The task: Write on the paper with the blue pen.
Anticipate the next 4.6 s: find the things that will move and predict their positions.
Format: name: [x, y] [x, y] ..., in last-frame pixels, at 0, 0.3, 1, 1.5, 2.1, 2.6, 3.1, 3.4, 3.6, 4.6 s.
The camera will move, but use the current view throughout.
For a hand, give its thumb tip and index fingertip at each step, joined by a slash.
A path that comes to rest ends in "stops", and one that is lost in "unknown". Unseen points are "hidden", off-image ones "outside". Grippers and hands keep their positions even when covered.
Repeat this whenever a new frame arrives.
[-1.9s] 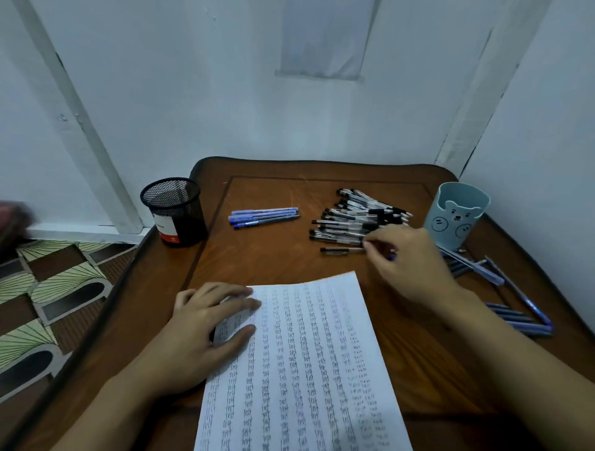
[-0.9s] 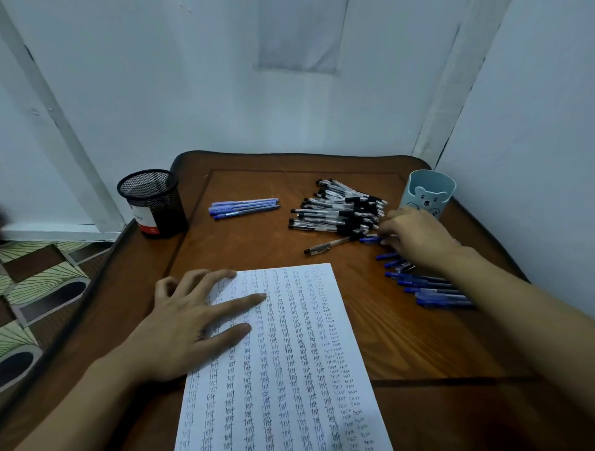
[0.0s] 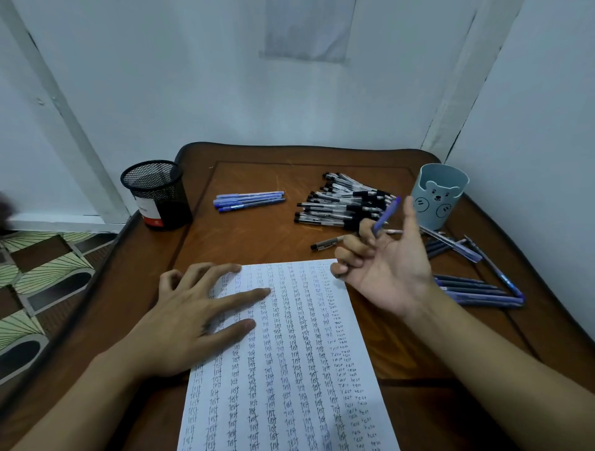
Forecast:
blue retractable pen: [379, 225] [382, 234] [376, 251] stops
right hand: [405, 198]/[375, 243] [417, 205]/[381, 239] [336, 269]/[344, 267] [336, 272]/[344, 269] [333, 272]/[348, 270] stops

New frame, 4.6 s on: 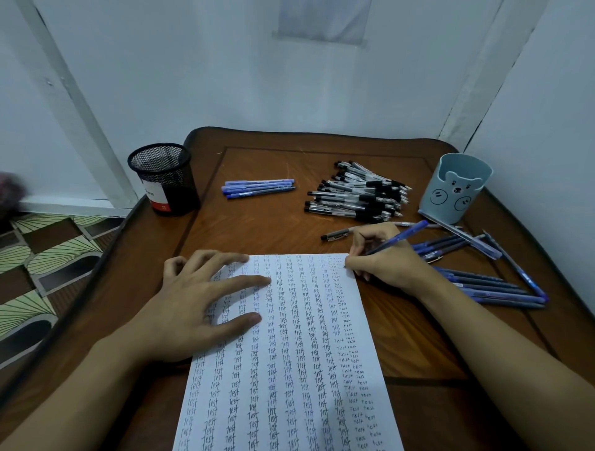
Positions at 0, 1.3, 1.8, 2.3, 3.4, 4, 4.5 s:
blue retractable pen: [389, 243] [339, 191] [256, 190] [246, 193] [258, 196] stops
blue retractable pen: [438, 242] [438, 242] [438, 242] [438, 242] [408, 244] [404, 222] [386, 239]
left hand: [257, 315]/[271, 275] [258, 315]/[268, 272] [242, 290]/[252, 266] [241, 290]/[251, 267] [251, 301]/[258, 264] stops
right hand: [345, 261]/[363, 260] [341, 199]/[338, 218] [281, 190]/[264, 188] [261, 195]/[263, 195] [407, 238]/[397, 239] [428, 173]/[395, 228] [380, 203]/[352, 209]

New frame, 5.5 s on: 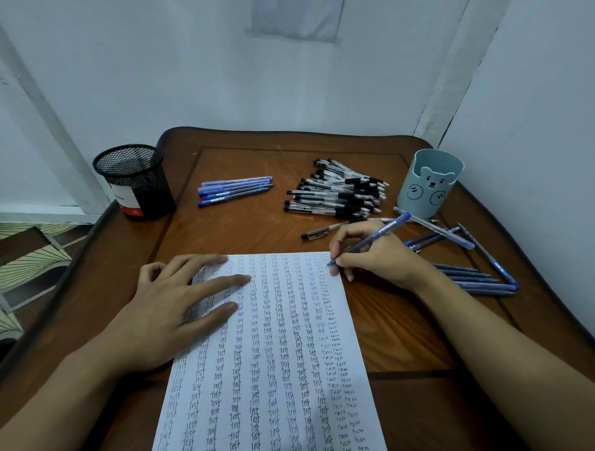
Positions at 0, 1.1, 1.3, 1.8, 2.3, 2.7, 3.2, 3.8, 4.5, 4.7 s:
blue retractable pen: [370, 239] [371, 245] [374, 244] [373, 243] [375, 242] [374, 242] [353, 236] [274, 186] [237, 202] [237, 202]
blue retractable pen: [428, 239] [428, 239] [428, 239] [428, 239] [428, 239] [428, 239] [428, 239] [428, 239] [428, 239] [419, 230]
left hand: [231, 303]/[249, 273] [231, 304]/[248, 271] [230, 304]/[248, 272] [231, 304]/[249, 272] [230, 304]/[248, 274] [228, 304]/[248, 273] [230, 305]/[247, 273] [230, 301]/[234, 267] [225, 297]/[230, 262] [226, 296]/[233, 261]
right hand: [335, 260]/[335, 256] [331, 269]/[339, 266] [331, 266]/[343, 265] [332, 267]/[344, 265] [333, 263]/[348, 262] [332, 263]/[348, 263] [339, 203]/[337, 226] [265, 191]/[271, 191] [278, 193]/[277, 193] [337, 208]/[331, 206]

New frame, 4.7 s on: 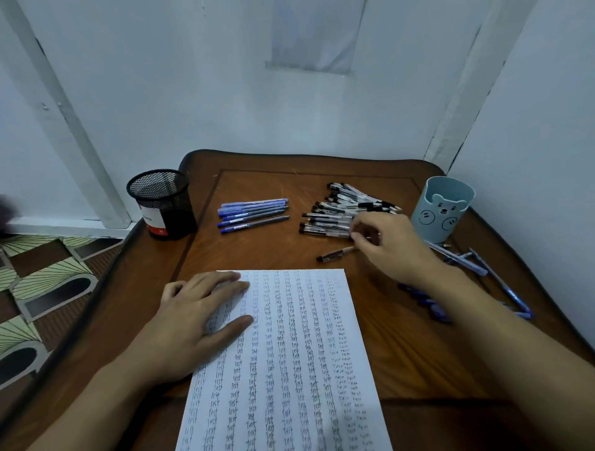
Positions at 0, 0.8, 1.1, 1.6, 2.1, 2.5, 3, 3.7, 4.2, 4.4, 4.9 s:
blue retractable pen: [433, 256] [398, 222] [387, 248] [384, 248] [387, 258] stops
right hand: [352, 233]/[346, 231] [396, 226]/[393, 215] [397, 210]/[395, 258] [387, 229]/[352, 243] [351, 272]/[353, 271] [342, 284]/[350, 278] [344, 286]/[360, 281] [347, 284]/[363, 281] [348, 281]/[365, 278] [346, 283]/[362, 280] [346, 281]/[360, 280]

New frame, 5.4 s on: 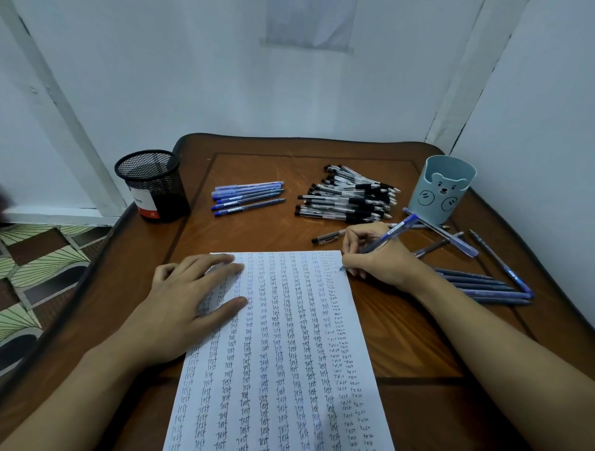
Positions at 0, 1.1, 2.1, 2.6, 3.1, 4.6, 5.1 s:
blue retractable pen: [381, 240] [316, 202] [250, 207] stops
grey and white gel pen: [438, 245] [438, 245] [438, 245] [420, 252] [408, 203] [323, 301] [322, 303]
clear pen cap: hidden [423, 251] [415, 254] [412, 255] [401, 188] [301, 298] [301, 302]
left hand: [240, 299]/[246, 264] [242, 300]/[246, 266] [240, 297]/[245, 265] [241, 300]/[246, 268] [240, 299]/[246, 267] [293, 297]/[293, 296] [295, 300]/[294, 300]
right hand: [343, 260]/[357, 259] [312, 196]/[308, 218] [322, 204]/[316, 204] [416, 258]/[400, 249] [400, 198]/[391, 185] [318, 303]/[311, 292] [315, 304]/[317, 304]

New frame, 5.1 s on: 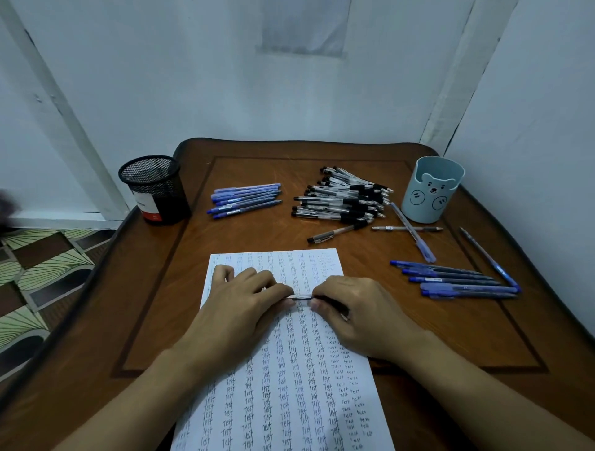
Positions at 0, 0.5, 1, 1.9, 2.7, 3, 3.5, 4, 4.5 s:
grey and white gel pen: [314, 298] [323, 302] [363, 262] [391, 246] stops
clear pen cap: [296, 298] [289, 305] [289, 310] stops
left hand: [290, 296]/[290, 297] [289, 309]/[285, 295] [275, 311]/[276, 286] [274, 307]/[275, 279] stops
right hand: [310, 300]/[311, 300] [303, 306]/[335, 309] [358, 246]/[342, 235] [347, 268]/[354, 263] [345, 267]/[359, 267] [345, 268]/[360, 267] [348, 266]/[364, 265] stops

